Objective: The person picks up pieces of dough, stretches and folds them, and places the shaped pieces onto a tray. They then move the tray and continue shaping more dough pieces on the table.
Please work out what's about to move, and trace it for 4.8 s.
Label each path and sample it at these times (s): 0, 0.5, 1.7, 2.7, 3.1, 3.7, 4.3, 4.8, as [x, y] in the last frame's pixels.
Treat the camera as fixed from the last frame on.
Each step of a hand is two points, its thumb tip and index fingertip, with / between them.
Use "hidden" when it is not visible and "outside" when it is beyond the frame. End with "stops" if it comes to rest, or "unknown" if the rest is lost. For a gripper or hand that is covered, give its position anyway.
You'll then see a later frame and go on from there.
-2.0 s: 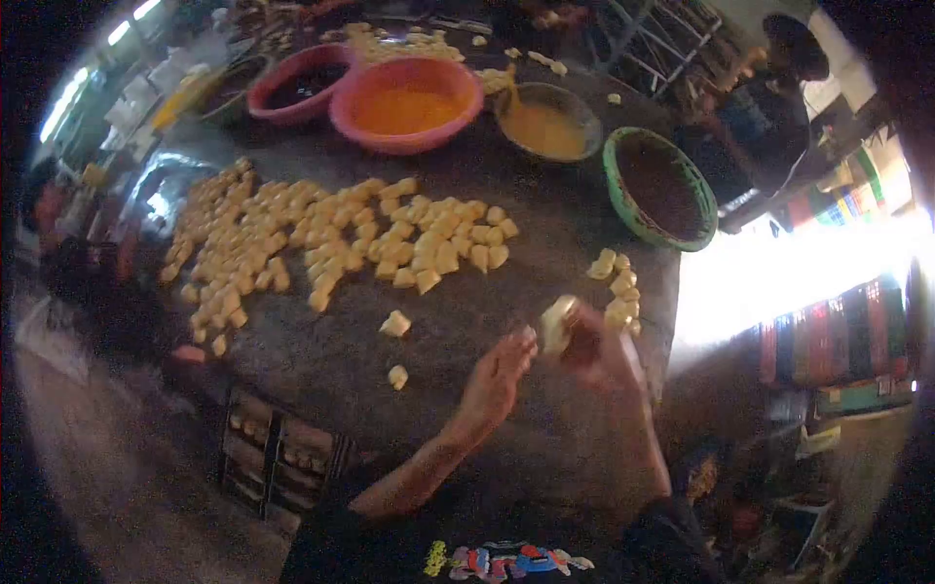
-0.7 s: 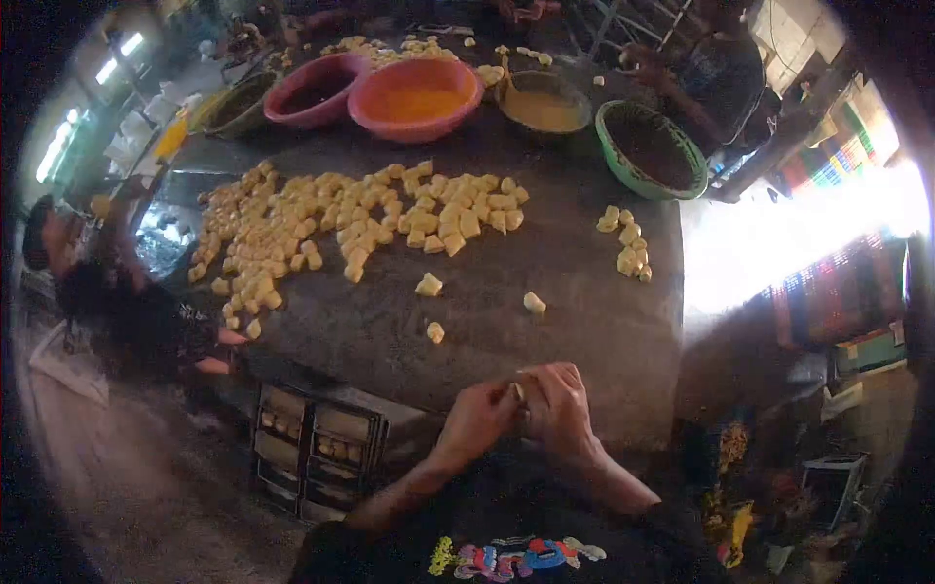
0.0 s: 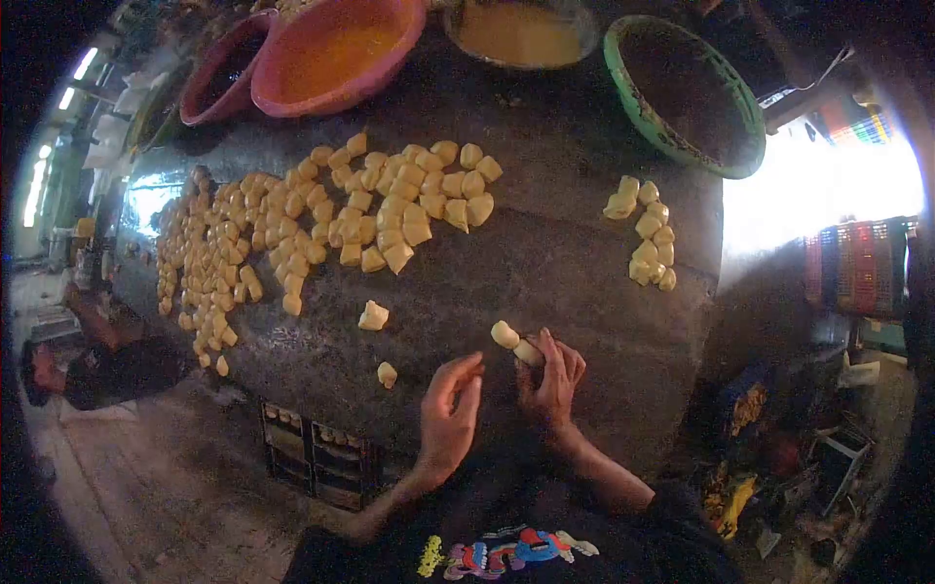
oval dough piece: [618, 207] hidden [682, 105] [424, 500] [386, 508] [492, 454] [551, 363] [555, 363]
left hand: [476, 381]/[477, 360] [392, 473]/[400, 456] [537, 395]/[546, 363] [398, 516]/[412, 498] [360, 513]/[372, 496] [486, 466]/[496, 462] [498, 385]/[503, 364] [387, 463]/[397, 448]
right hand: [522, 366]/[543, 334] [606, 233]/[618, 213] [677, 117]/[675, 112] [417, 518]/[413, 505] [385, 545]/[377, 528] [493, 457]/[494, 441] [548, 378]/[571, 344] [621, 203]/[624, 193]

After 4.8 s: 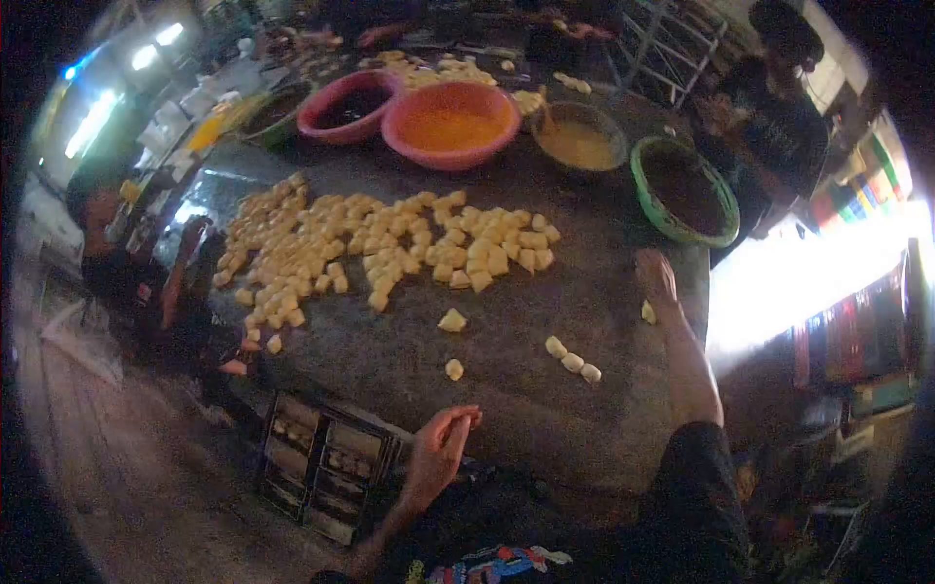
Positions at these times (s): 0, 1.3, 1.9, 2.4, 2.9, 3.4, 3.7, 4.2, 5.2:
oval dough piece: hidden [564, 158] [493, 373] [459, 452] [475, 447] [566, 381] [575, 330] [565, 339] [565, 339]
pale dough piece: [453, 320] [453, 320] [453, 320] [453, 320] [453, 320] [453, 320] [453, 320] [453, 320] [476, 410]
small dough scrap: [454, 369] [454, 369] [454, 369] [454, 369] [454, 369] [454, 369] [454, 369] [454, 369] [462, 413]
left hand: [464, 420]/[472, 410] [527, 332]/[528, 320] [465, 370]/[486, 367] [441, 467]/[446, 457] [469, 445]/[488, 453] [565, 379]/[564, 378] [563, 324]/[559, 308] [421, 411]/[427, 398] [470, 414]/[466, 404]
right hand: [637, 261]/[639, 256] [564, 158]/[570, 148] [499, 369]/[489, 362] [460, 456]/[459, 441] [480, 474]/[468, 459] [568, 368]/[564, 376] [581, 331]/[580, 325] [485, 323]/[488, 307] [485, 438]/[481, 422]

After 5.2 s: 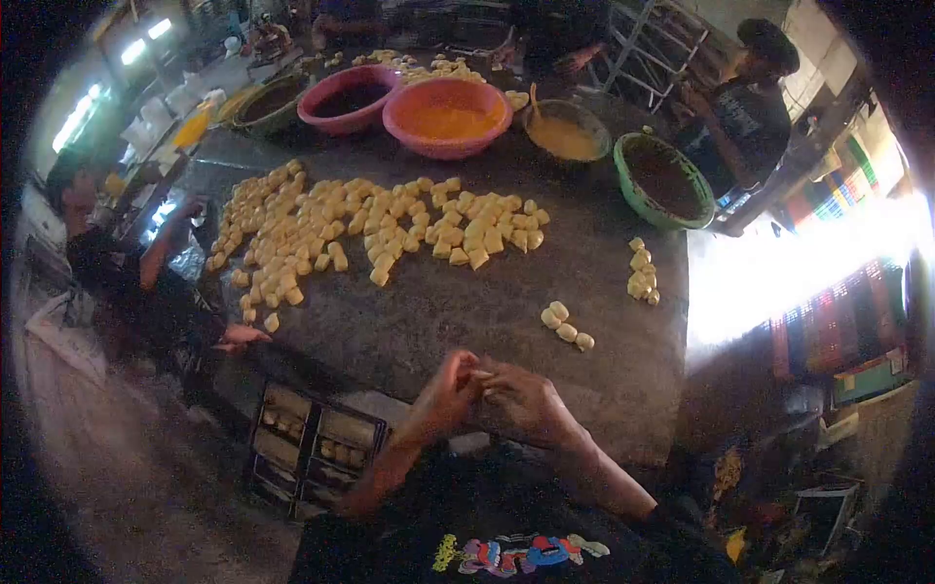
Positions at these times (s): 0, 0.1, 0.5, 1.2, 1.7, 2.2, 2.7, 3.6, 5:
pale dough piece: [481, 377] [483, 393] [522, 396] [582, 269] [558, 166] [484, 356] [471, 411] [578, 353] [575, 321]
small dough scrap: [467, 380] [468, 384] [432, 327] stops
left hand: [480, 372]/[474, 365] [475, 386]/[469, 379] [452, 354]/[440, 330] [586, 273]/[565, 249] [519, 267]/[523, 264] [481, 359]/[492, 357] [456, 421]/[454, 413] [588, 342]/[582, 343] [456, 396]/[449, 379]
right hand: [497, 394]/[492, 378] [485, 403]/[484, 390] [537, 400]/[520, 387] [592, 234]/[581, 235] [559, 159]/[556, 155] [498, 378]/[491, 364] [475, 421]/[472, 411] [584, 346]/[577, 354] [508, 380]/[498, 377]

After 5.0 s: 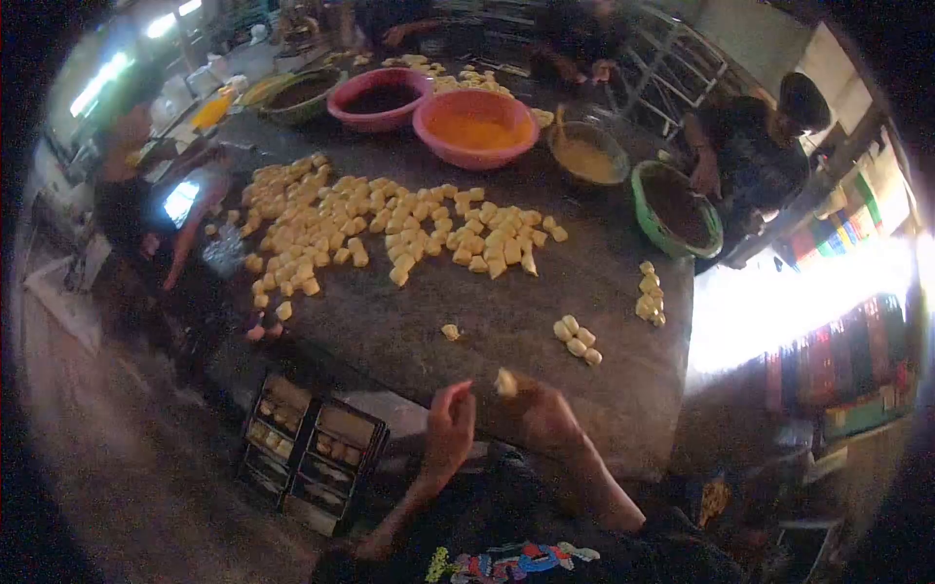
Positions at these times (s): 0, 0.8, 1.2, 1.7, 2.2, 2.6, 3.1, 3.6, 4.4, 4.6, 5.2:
oval dough piece: [561, 331] [561, 331] [561, 331] [561, 331] [561, 331] [561, 331] [561, 331] [561, 331] [488, 386] [468, 400] hidden
oval dough piece: [576, 346] [576, 346] [576, 346] [576, 346] [576, 346] [576, 346] [576, 346] [576, 346] [503, 403] [482, 418] hidden
oval dough piece: [592, 356] [592, 356] [592, 356] [592, 356] [592, 356] [592, 356] [592, 356] [592, 356] [515, 421] [492, 438] hidden
oval dough piece: [570, 324] [570, 324] [570, 324] [570, 324] [570, 324] [570, 324] [570, 324] [570, 324] [498, 376] [478, 390] hidden
pale dough piece: [586, 336] [586, 336] [586, 336] [586, 336] [586, 336] [586, 336] [586, 336] [586, 336] [512, 394] [490, 409] hidden
pale dough piece: [505, 383] [559, 246] [577, 192] [572, 181] [473, 376] [478, 411] [516, 422] [604, 361] [518, 419] [493, 433] hidden
left hand: [472, 397]/[464, 381] [646, 298]/[643, 274] [608, 254]/[585, 225] [547, 256]/[547, 256] [474, 380]/[483, 385] [477, 417]/[474, 404] [511, 407]/[524, 419] [607, 354]/[605, 358] [439, 415]/[449, 406] [348, 475]/[358, 468] [319, 535]/[330, 533]
right hand: [521, 387]/[510, 384] [628, 282]/[614, 282] [590, 195]/[585, 194] [570, 187]/[568, 184] [485, 408]/[484, 383] [485, 408]/[481, 391] [521, 430]/[521, 407] [603, 369]/[597, 362] [552, 322]/[558, 316] [470, 389]/[464, 389] [352, 439]/[350, 420]

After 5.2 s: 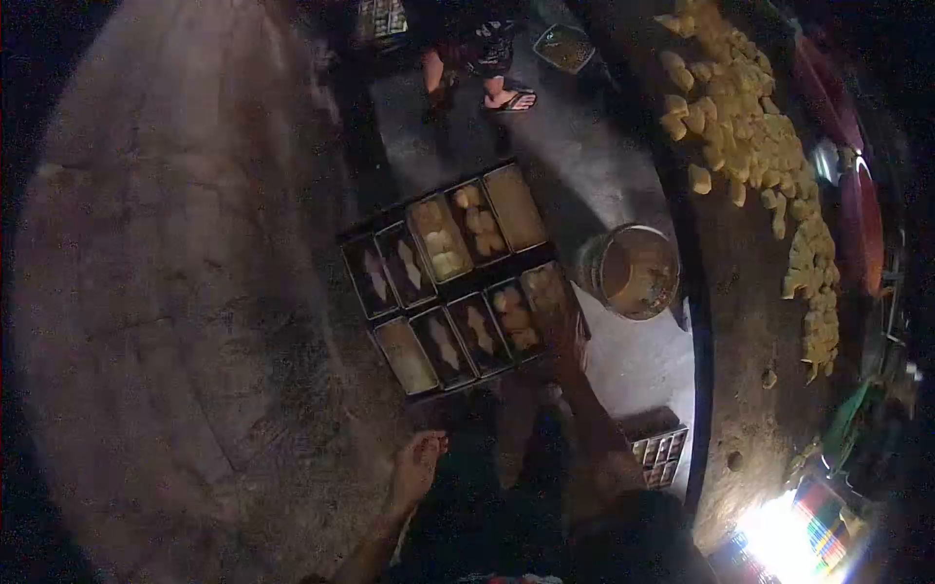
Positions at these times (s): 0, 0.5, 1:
left hand: [434, 435]/[444, 433] [441, 415]/[451, 410] [654, 407]/[654, 394]
right hand: [543, 326]/[556, 303] [552, 351]/[561, 329] [724, 474]/[732, 462]

